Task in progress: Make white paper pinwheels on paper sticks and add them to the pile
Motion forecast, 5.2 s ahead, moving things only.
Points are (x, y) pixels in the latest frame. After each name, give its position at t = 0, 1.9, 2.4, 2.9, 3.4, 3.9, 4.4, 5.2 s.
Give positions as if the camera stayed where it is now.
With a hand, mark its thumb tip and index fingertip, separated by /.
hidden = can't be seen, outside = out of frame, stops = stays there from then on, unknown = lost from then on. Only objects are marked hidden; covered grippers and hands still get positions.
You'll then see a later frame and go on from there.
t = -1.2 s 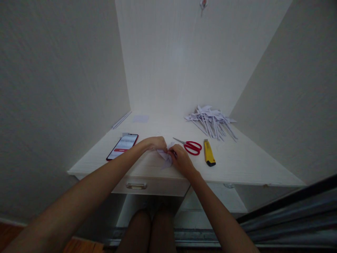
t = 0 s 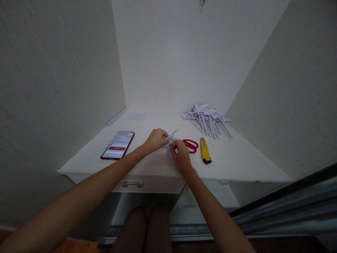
white paper pinwheel head: (171, 141) (169, 118) (170, 118) (175, 116) (196, 111) (196, 111) (192, 112) (191, 112)
left hand: (168, 141)/(169, 141) (123, 117)/(123, 118) unknown
right hand: (173, 146)/(172, 149) (172, 119)/(172, 120) (172, 118)/(172, 120) (177, 117)/(177, 118) (193, 114)/(195, 113) (194, 114)/(196, 114) (192, 113)/(193, 114) (190, 115)/(192, 115)

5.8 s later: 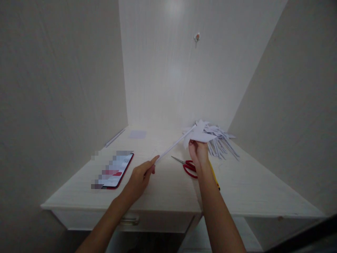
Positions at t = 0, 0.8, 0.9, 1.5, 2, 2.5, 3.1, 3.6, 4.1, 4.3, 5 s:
white paper pinwheel head: (199, 134) (194, 135) (193, 132) (174, 125) (168, 126) (174, 128) (174, 129) (205, 129) (221, 129) (217, 129) hidden
white paper stick: (173, 147) (170, 150) (169, 149) (165, 160) (162, 161) (165, 161) (165, 161) (208, 149) (230, 142) hidden hidden
left hand: (153, 167)/(159, 158) (148, 170)/(155, 163) (149, 168)/(155, 164) (165, 171)/(167, 172) (163, 171)/(166, 171) (164, 173)/(168, 174) (166, 173)/(170, 175) (169, 181)/(175, 181) (170, 188)/(177, 185) (170, 189)/(176, 186) (165, 184)/(172, 182)
right hand: (192, 138)/(197, 136) (187, 136)/(190, 135) (187, 137)/(188, 136) (162, 153)/(159, 156) (173, 141)/(170, 143) (180, 138)/(176, 143) (163, 154)/(163, 160) unknown

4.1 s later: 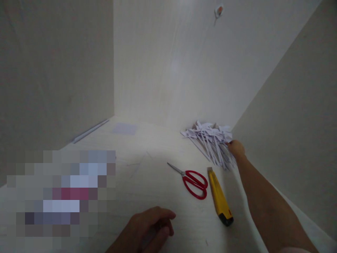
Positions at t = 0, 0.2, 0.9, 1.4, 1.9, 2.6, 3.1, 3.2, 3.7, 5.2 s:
white paper square: (124, 129) (124, 129) (119, 130) (119, 126) (144, 181) (149, 212) (157, 216) (157, 215) (158, 212) (145, 222)
left hand: (166, 228)/(177, 221) (166, 229)/(174, 221) (158, 222)/(170, 215) (154, 226)/(165, 218) (144, 216)/(158, 209) (139, 241)/(161, 227) (135, 241)/(154, 227) (136, 238)/(153, 221) (139, 246)/(159, 223) (131, 233)/(147, 217)
right hand: (227, 144)/(229, 145) (225, 134)/(226, 133) (127, 136)/(127, 130) (126, 129)/(130, 129) (161, 179)/(154, 174) (175, 210)/(164, 213) (175, 208)/(170, 180) (176, 205)/(175, 177) (173, 198)/(177, 173) (167, 233)/(149, 222)

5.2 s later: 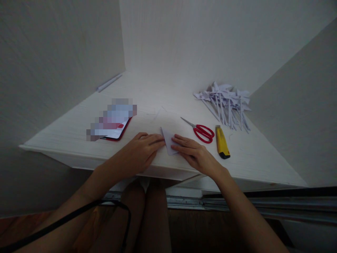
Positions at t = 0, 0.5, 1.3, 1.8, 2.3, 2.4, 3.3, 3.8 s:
left hand: (158, 150)/(167, 145) (156, 150)/(168, 143) (156, 157)/(168, 154) (152, 156)/(168, 153) (151, 157)/(170, 156) (150, 156)/(170, 155) (156, 158)/(169, 155) (156, 158)/(169, 156)
right hand: (181, 153)/(169, 147) (181, 154)/(169, 148) (181, 155)/(169, 149) (180, 155)/(168, 150) (180, 155)/(168, 150) (180, 156)/(169, 151) (170, 145)/(160, 132) (167, 143)/(158, 130)

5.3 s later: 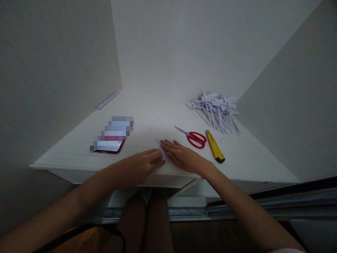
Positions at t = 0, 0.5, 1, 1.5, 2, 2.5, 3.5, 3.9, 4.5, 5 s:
white paper square: (163, 149) (163, 148) (168, 147) (177, 124) (176, 129) (175, 128) (164, 144) (166, 147) (166, 145) (166, 149)
left hand: (153, 168)/(164, 163) (153, 167)/(164, 164) (158, 161)/(170, 156) (174, 122)/(173, 129) (172, 127)/(173, 134) (172, 126)/(172, 132) (169, 161)/(176, 156) (168, 146)/(174, 141) (173, 130)/(181, 124) (171, 142)/(173, 135)
right hand: (168, 154)/(158, 146) (156, 142)/(148, 136) (179, 152)/(172, 135) (186, 118)/(179, 118) (180, 127)/(180, 132) (178, 131)/(179, 141) (177, 169)/(171, 159) (175, 173)/(170, 160) (175, 171)/(170, 161) (174, 175)/(170, 161)

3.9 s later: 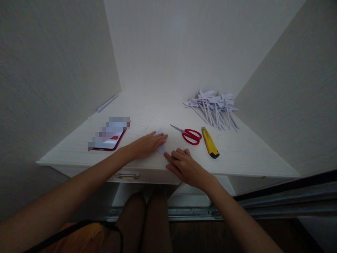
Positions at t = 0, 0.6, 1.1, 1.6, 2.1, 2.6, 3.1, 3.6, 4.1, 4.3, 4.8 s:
white paper square: (160, 144) (159, 142) (160, 146) (167, 146) (159, 144) (165, 122) (166, 127) (168, 125) (167, 125) (169, 126) (171, 124)
left hand: (163, 143)/(169, 138) (165, 127)/(173, 122) (166, 140)/(169, 133) (170, 142)/(166, 136) (164, 130)/(160, 133) (163, 119)/(164, 123) (163, 123)/(165, 121) (160, 116)/(169, 122) (165, 125)/(168, 127) (167, 128)/(171, 128) (169, 130)/(171, 125)
right hand: (167, 167)/(163, 156) (167, 166)/(163, 157) (166, 170)/(164, 157) (182, 145)/(177, 149) (162, 145)/(166, 140) (168, 121)/(168, 124) (173, 126)/(168, 121) (176, 122)/(171, 120) (177, 124)/(170, 122) (174, 124)/(170, 118) (174, 122)/(172, 121)

